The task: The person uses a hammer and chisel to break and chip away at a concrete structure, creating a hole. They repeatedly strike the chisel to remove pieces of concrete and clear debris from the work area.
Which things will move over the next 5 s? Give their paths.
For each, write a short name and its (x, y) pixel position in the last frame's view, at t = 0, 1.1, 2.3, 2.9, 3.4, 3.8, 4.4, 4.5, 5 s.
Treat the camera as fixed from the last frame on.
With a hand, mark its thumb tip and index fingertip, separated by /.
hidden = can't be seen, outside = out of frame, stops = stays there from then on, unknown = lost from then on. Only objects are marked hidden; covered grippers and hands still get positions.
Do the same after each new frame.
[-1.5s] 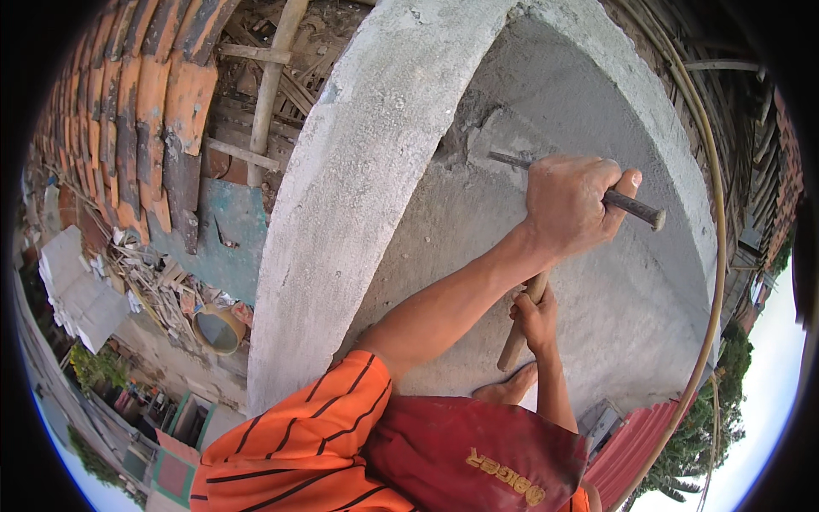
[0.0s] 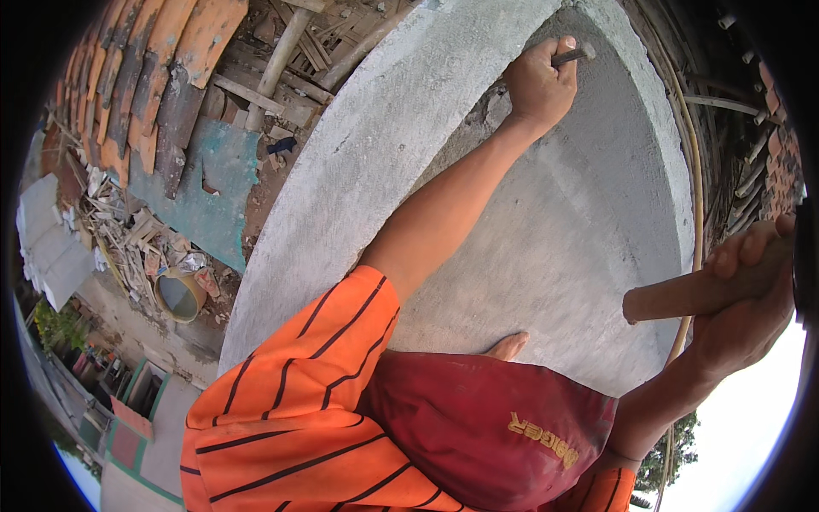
wooden-handled ball-peen hammer: (755, 279) (745, 177) (727, 199) (715, 169) (632, 180) (539, 256) (461, 269) (461, 288) (457, 311)
steel chisel: (553, 61) (536, 50) (524, 70) (512, 61) (517, 103) (457, 137) (434, 124) (433, 121) (426, 116)
left hand: (566, 57)/(559, 49) (550, 40)/(542, 33) (533, 56)/(537, 77) (524, 52)/(528, 69) (539, 83)/(525, 105) (477, 113)/(473, 129) (446, 126)/(452, 123) (446, 122)/(452, 119) (437, 113)/(437, 121)
right hand: (769, 239)/(742, 208) (687, 171)/(672, 176) (690, 243)/(670, 213) (669, 198)/(658, 194) (597, 225)/(606, 223) (532, 288)/(548, 271) (485, 314)/(501, 274) (491, 328)/(508, 277) (463, 325)/(489, 284)

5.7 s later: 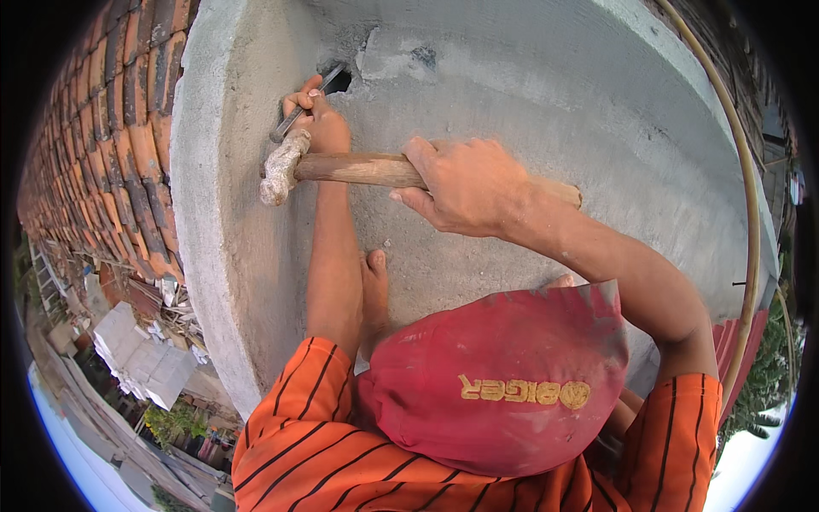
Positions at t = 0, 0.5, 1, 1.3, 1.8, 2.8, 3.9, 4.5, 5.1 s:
wooden-handled ball-peen hammer: (397, 170) (294, 248) (271, 264) (388, 145) (446, 37) (365, 170) (324, 292) (389, 153) (349, 273)
steel chisel: (305, 105) (290, 98) (301, 86) (317, 83) (305, 105) (315, 119) (322, 125) stops
left hand: (317, 95)/(311, 102) (305, 90)/(302, 92) (316, 78)/(312, 81) (331, 78)/(331, 81) (316, 89)/(316, 91) (323, 110)/(325, 118) (331, 112)/(331, 125) stops
right hand: (401, 202)/(420, 170) (336, 273)/(341, 208) (320, 273)/(331, 197) (407, 177)/(438, 149) (436, 91)/(475, 83) (393, 194)/(398, 143) (352, 302)/(362, 249) (401, 174)/(423, 138) (382, 268)/(376, 215)

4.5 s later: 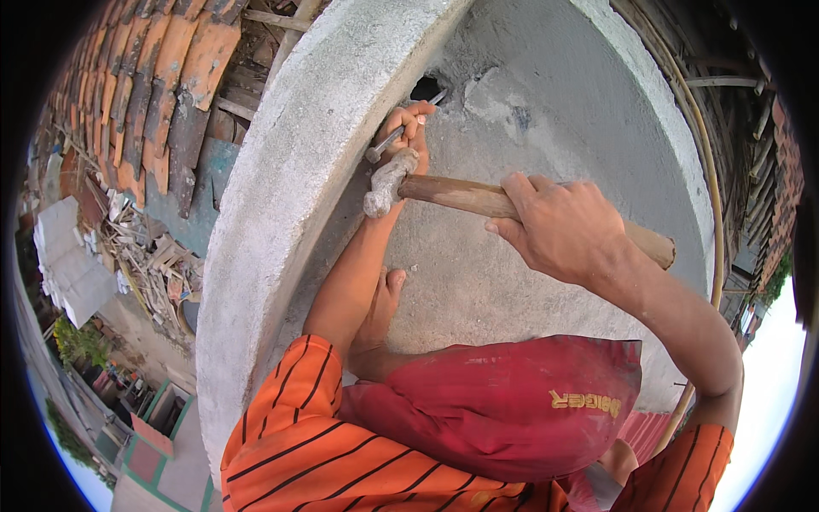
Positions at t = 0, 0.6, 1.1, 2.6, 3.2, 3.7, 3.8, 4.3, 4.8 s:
wooden-handled ball-peen hammer: (493, 201) (434, 304) (429, 350) (457, 253) (475, 254) (470, 223) (440, 295) (486, 195) (459, 231)
right hand: (500, 226)/(525, 203) (470, 308)/(485, 260) (459, 347)/(474, 289) (485, 281)/(518, 237) (495, 285)/(527, 245) (485, 258)/(519, 220) (473, 297)/(496, 246) (500, 225)/(530, 200) (484, 262)/(519, 223)

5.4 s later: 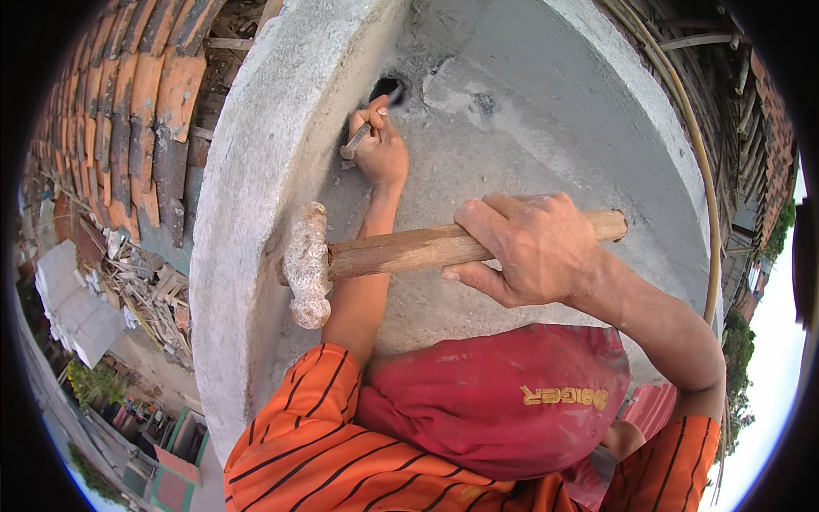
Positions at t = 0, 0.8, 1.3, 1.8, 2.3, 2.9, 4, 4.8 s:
wooden-handled ball-peen hammer: (429, 247) (428, 228) (472, 251) (586, 266) (558, 213) (554, 259) stops
steel chisel: (366, 127) (374, 127) (367, 121) (590, 198) (610, 202) (553, 208) (566, 214) (566, 214)
left hand: (383, 111)/(381, 123) (391, 109)/(389, 117) (383, 107)/(385, 109) (604, 209)/(608, 169) (625, 208)/(630, 213) outside (345, 60)/outside (325, 67)/outside
right hand: (453, 275)/(485, 233) (464, 242)/(488, 207) (501, 280)/(521, 239) (577, 274)/(591, 267) (558, 288)/(566, 254) (569, 241)/(570, 234) (471, 124)/(476, 104) (465, 127)/(472, 110)

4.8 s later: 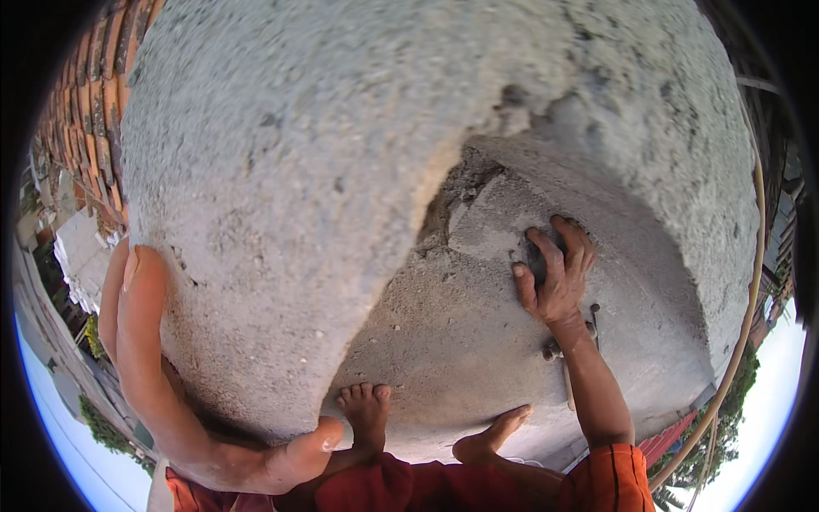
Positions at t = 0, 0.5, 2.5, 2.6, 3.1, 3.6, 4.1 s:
left hand: (327, 415)/(122, 251) (373, 379)/(199, 204) (467, 88)/outside (572, 328)/(600, 253) outside outside unknown
right hand: (520, 265)/(534, 234) (492, 242)/(508, 210) outside outside outside unknown

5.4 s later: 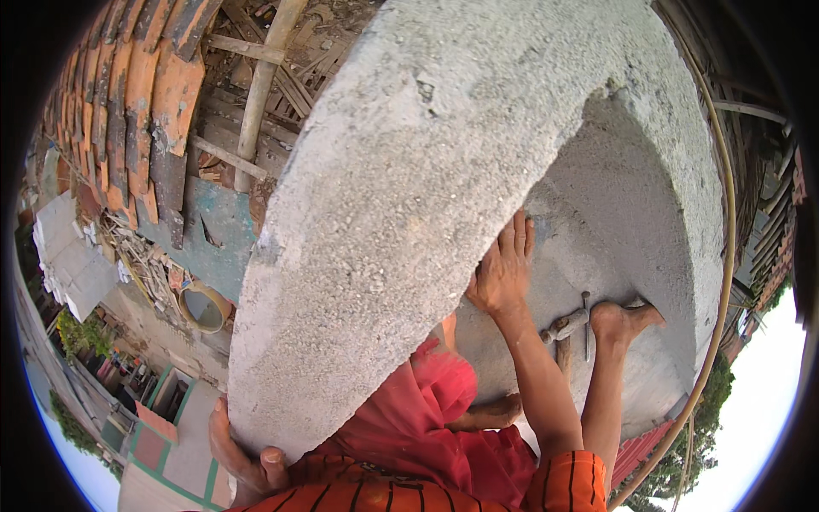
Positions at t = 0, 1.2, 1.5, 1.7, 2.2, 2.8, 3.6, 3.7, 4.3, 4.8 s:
left hand: (270, 452)/(217, 399) (245, 444)/(200, 388) (254, 438)/(206, 386) (261, 443)/(203, 389) (259, 449)/(204, 389) (255, 452)/(207, 392) (252, 446)/(204, 386) (252, 447)/(204, 388) (255, 449)/(200, 390) (257, 450)/(198, 392)
right hand: (460, 252)/(484, 207) (504, 255)/(517, 225) (526, 210)/(528, 187) (524, 225)/(533, 200) (521, 223)/(531, 199) (517, 223)/(525, 196) (434, 221)/(429, 213) (436, 216)/(432, 208) (445, 213)/(441, 208) (458, 196)/(453, 193)

